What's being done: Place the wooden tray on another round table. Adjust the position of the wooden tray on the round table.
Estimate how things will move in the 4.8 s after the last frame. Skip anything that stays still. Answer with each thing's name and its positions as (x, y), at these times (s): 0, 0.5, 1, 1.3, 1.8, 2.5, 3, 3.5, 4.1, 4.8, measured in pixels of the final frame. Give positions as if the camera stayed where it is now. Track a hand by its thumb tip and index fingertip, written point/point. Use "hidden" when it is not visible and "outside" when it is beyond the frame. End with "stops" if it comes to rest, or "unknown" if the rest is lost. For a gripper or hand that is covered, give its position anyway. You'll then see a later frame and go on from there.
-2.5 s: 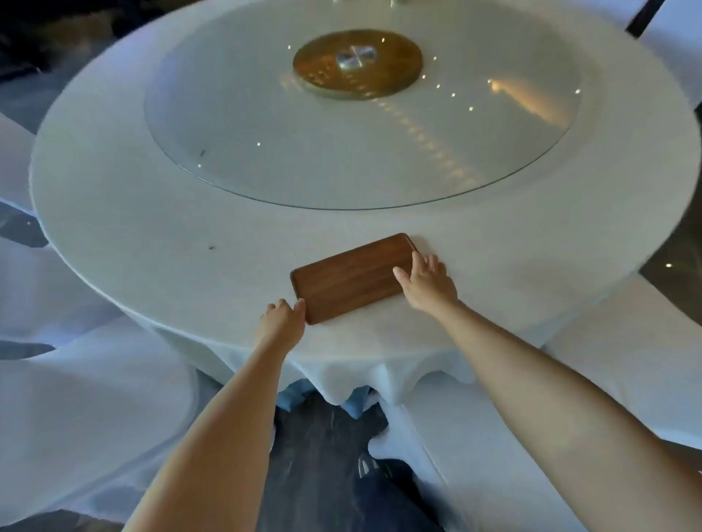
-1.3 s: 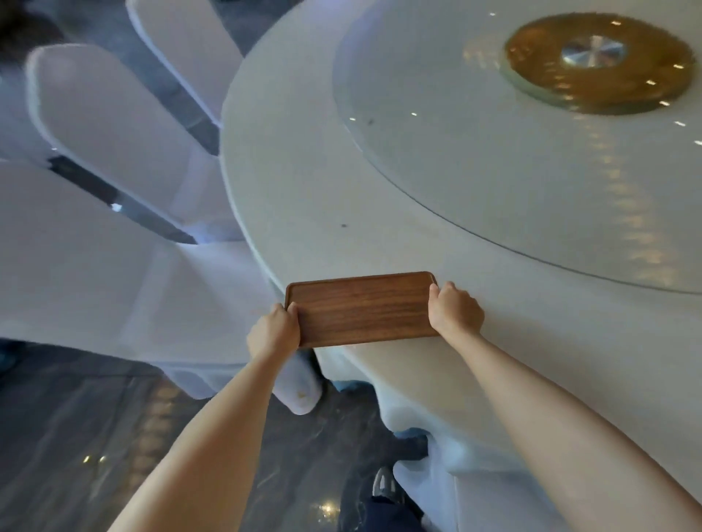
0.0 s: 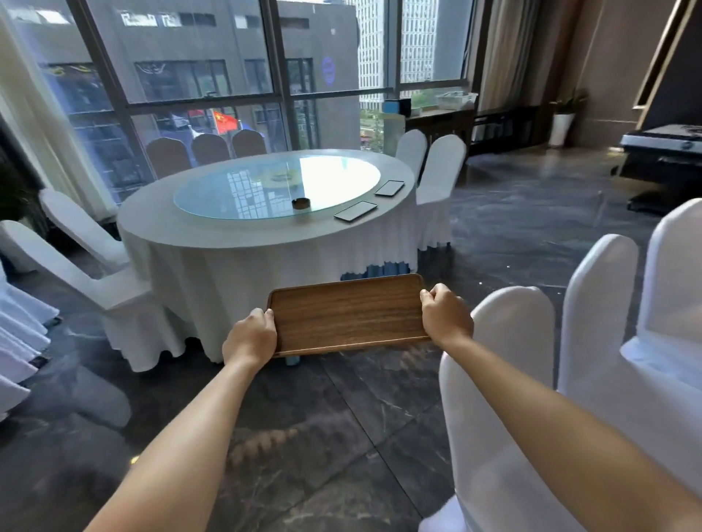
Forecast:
brown wooden tray: (348, 315) (330, 227) (344, 209) (354, 201) (363, 203) (358, 207) (357, 210) (361, 204) stops
left hand: (264, 305)/(263, 326) (280, 225)/(281, 240) (311, 206)/(310, 222) (325, 200)/(325, 213) (338, 209)/(337, 220) (337, 214)/(339, 225) (337, 214)/(337, 224) (343, 195)/(343, 203) (376, 193)/(377, 201) (378, 197)/(379, 204)
right hand: (428, 287)/(427, 304) (377, 212)/(378, 223) (377, 197)/(378, 206) (382, 189)/(385, 196) (380, 192)/(381, 198) (373, 201)/(373, 201) (372, 201)/(372, 205) (375, 188)/(378, 193) (394, 174)/(396, 180) (396, 180)/(399, 185)

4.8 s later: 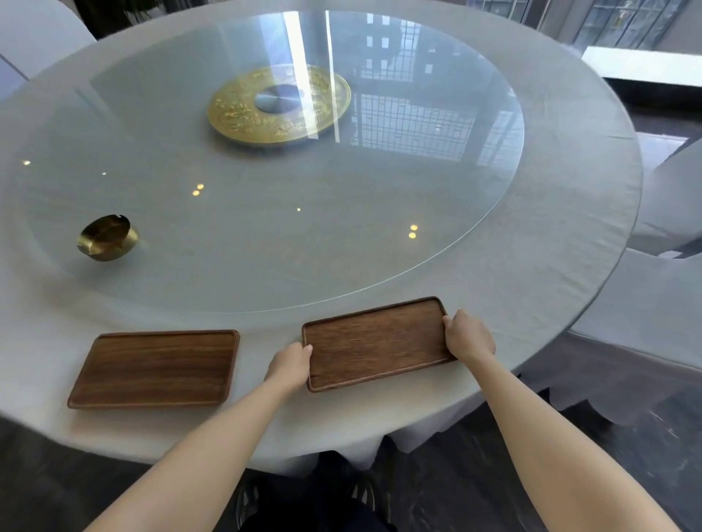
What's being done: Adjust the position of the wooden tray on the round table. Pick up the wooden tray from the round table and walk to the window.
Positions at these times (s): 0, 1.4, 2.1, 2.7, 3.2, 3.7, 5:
dark wooden tray: (378, 343) (184, 362) (189, 366) (252, 388) (545, 495) outside outside
left hand: (303, 342)/(299, 361) (84, 350)/(80, 368) (97, 348)/(101, 364) (177, 350)/(175, 365) (490, 403)/(463, 409) outside outside
right hand: (449, 314)/(457, 325) (237, 343)/(252, 356) (238, 348)/(236, 373) (303, 399)/(302, 417) outside outside outside

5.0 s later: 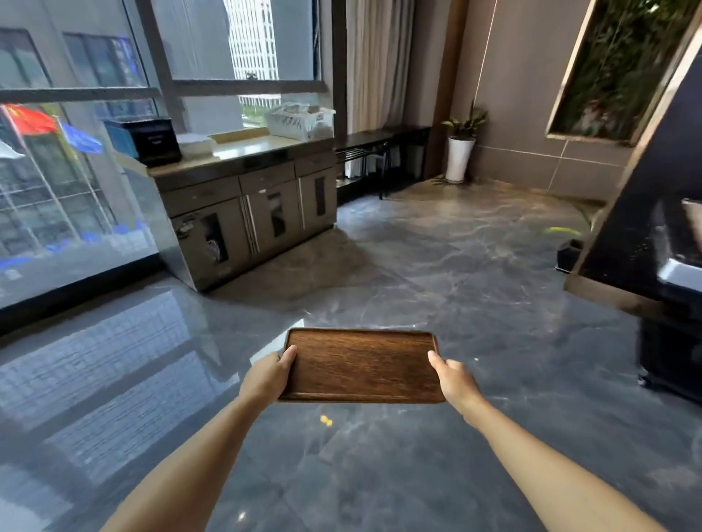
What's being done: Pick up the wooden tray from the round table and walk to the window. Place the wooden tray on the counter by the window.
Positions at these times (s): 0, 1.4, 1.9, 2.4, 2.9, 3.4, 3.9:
dark wooden tray: (361, 365) (283, 161) (270, 146) (252, 141) (238, 142) (233, 143) (232, 143)
left hand: (290, 345)/(289, 377) (259, 159)/(260, 167) (251, 144)/(251, 153) (234, 139)/(237, 147) (221, 141)/(222, 150) (217, 142)/(218, 150) (216, 142)/(216, 150)
right hand: (431, 350)/(438, 380) (304, 153)/(305, 163) (286, 137)/(288, 146) (265, 133)/(267, 141) (250, 134)/(253, 141) (245, 135)/(248, 142) (243, 136)/(247, 143)

